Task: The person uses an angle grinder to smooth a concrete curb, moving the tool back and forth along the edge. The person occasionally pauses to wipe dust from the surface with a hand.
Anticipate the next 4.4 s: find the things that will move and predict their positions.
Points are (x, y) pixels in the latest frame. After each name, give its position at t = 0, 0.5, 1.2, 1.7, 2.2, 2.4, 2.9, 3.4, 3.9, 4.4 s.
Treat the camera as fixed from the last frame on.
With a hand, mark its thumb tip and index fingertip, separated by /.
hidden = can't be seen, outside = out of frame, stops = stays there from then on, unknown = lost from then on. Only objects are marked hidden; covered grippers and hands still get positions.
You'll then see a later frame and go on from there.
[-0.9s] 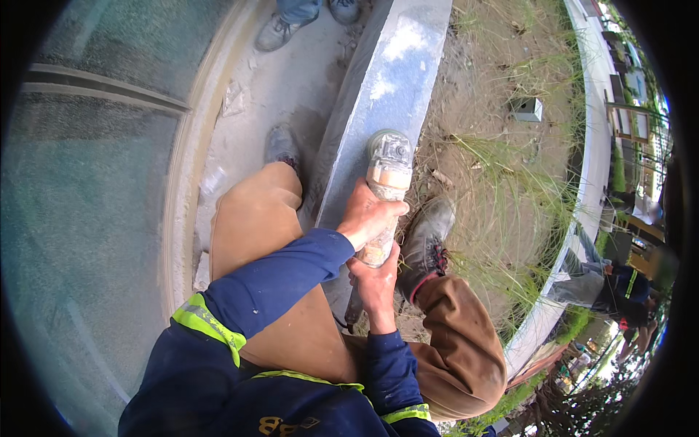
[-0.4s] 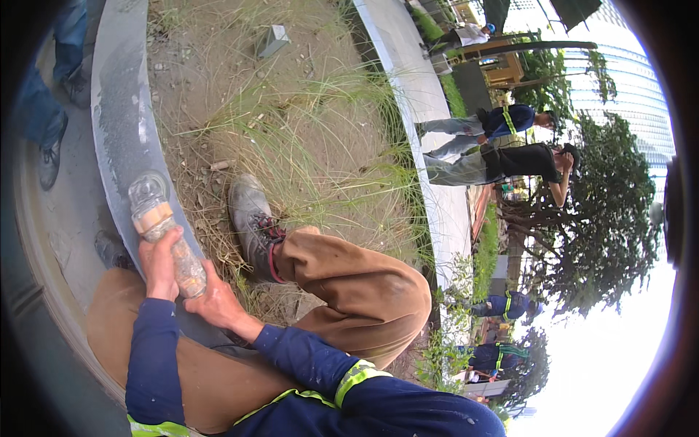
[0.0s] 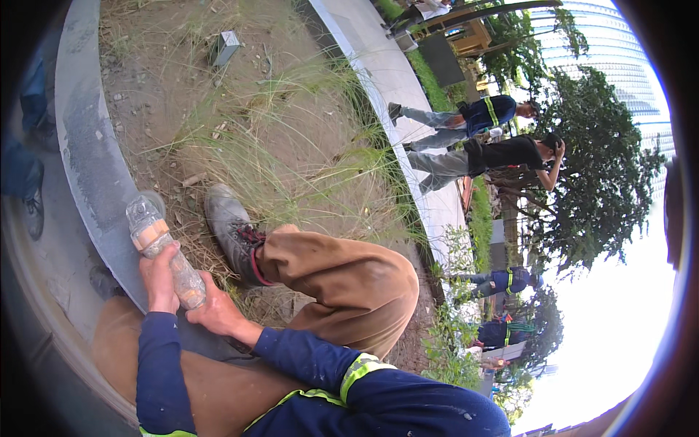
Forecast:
dusty orange angle grinder: (163, 250) (169, 243) (174, 244) (169, 246) (173, 240) (168, 242) (175, 237) (146, 250) (139, 254) (145, 249)
left hand: (171, 245)/(168, 243) (182, 236)/(171, 231) (184, 239)/(170, 236) (180, 241)/(164, 237) (185, 235)/(170, 232) (180, 237)/(167, 233) (189, 232)/(172, 229) (161, 242)/(156, 237) (151, 244)/(148, 239) (159, 241)/(147, 238)

